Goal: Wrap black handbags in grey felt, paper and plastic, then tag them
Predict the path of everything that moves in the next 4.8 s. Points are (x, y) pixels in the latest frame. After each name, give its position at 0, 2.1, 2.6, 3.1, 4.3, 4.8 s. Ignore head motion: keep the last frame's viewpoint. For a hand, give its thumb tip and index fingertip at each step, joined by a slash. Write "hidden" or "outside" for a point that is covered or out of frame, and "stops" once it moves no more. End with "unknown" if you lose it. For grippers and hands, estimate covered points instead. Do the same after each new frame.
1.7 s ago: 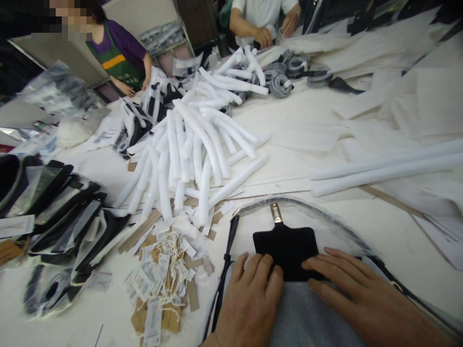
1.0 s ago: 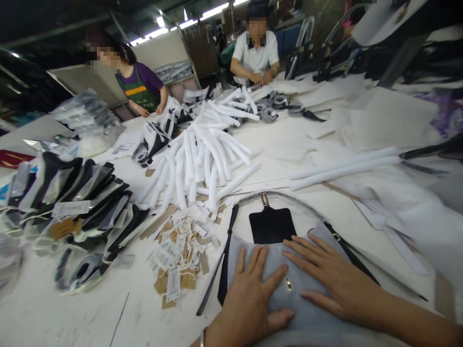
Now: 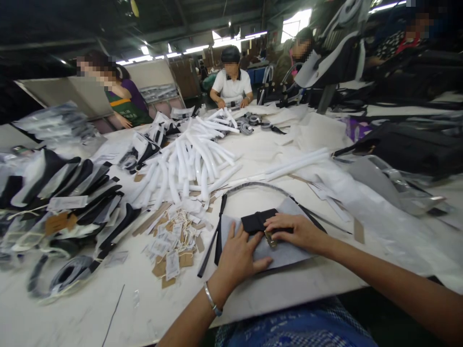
folded white foam sheet: hidden (284, 144) (281, 128) (270, 217) (262, 243) (263, 246)
right hand: (271, 237)/(265, 233) (280, 145)/(281, 140) (277, 127)/(276, 126) (291, 212)/(286, 223) (288, 253)/(268, 247) (288, 251)/(270, 249)

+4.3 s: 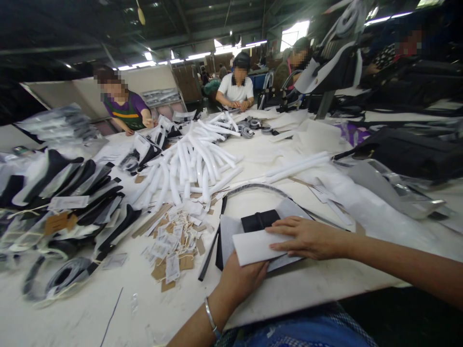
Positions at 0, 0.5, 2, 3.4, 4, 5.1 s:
black handbag with grey felt wrap: (262, 239) (265, 244) (271, 239) (269, 243) (270, 240) (274, 241)
folded white foam sheet: (264, 245) (265, 248) (273, 236) (271, 237) (271, 237) (277, 236)
long white foam tube: (298, 169) (298, 169) (311, 164) (267, 226) (277, 225) (289, 282)
long white foam tube: (296, 163) (296, 163) (317, 151) (281, 174) (232, 180) (232, 180)
left hand: (267, 264)/(273, 253) (271, 293)/(275, 300) (264, 264)/(279, 236) (269, 270)/(278, 236) (265, 268)/(277, 237) (272, 262)/(282, 234)
right hand: (291, 255)/(270, 249) (291, 253)/(273, 251) (333, 153)/(316, 148) (284, 174)/(269, 177) (254, 152)/(252, 130) (335, 280)/(317, 269)

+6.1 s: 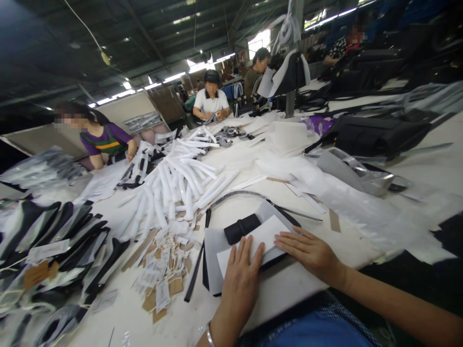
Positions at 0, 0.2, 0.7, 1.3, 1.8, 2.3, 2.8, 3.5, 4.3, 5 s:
black handbag with grey felt wrap: (250, 246) (250, 245) (251, 247) (248, 249) (245, 250) (243, 248) (245, 248) (238, 246) (232, 244) (228, 236)
folded white foam sheet: (253, 246) (253, 245) (253, 247) (248, 248) (246, 250) (240, 251) (235, 249) (229, 248) (219, 246) (206, 249)
long white foam tube: hidden hidden hidden hidden hidden hidden (278, 245) (272, 243) (260, 237) (245, 231)
clear plastic strip: hidden hidden hidden hidden hidden hidden hidden (339, 204) (310, 249) (291, 262)
left hand: (249, 265)/(263, 244) (264, 261)/(265, 242) (263, 261)/(275, 241) (257, 261)/(272, 242) (261, 263)/(272, 243) (268, 264)/(266, 245) (253, 257)/(257, 241) (247, 253)/(251, 237) (243, 250)/(240, 232) (232, 246)/(224, 227)
right hand: (292, 249)/(276, 243) (293, 248)/(277, 243) (305, 244)/(294, 234) (295, 243)/(292, 228) (294, 245)/(294, 242) (289, 242)/(288, 239) (337, 230)/(319, 226) (347, 213)/(333, 209) (305, 229)/(303, 231) (265, 211)/(262, 211)

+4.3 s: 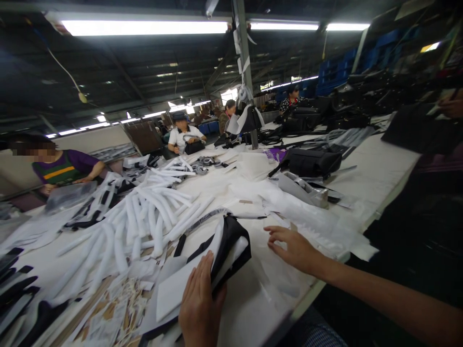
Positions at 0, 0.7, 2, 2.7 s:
black handbag with grey felt wrap: (203, 273) (199, 265) (205, 261) (211, 265)
folded white foam sheet: (188, 279) (172, 285) (179, 278) (200, 268)
long white foam tube: (231, 259) (216, 256) (220, 255) (237, 262)
clear plastic strip: (279, 265) (265, 284) (277, 289) (265, 287)
left hand: (215, 279)/(210, 256) (203, 276)/(194, 255) (211, 273)/(199, 251) (216, 281)/(220, 255)
right hand: (272, 244)/(271, 248) (237, 233)/(235, 234) (305, 320)/(312, 337) (264, 295)/(248, 275)

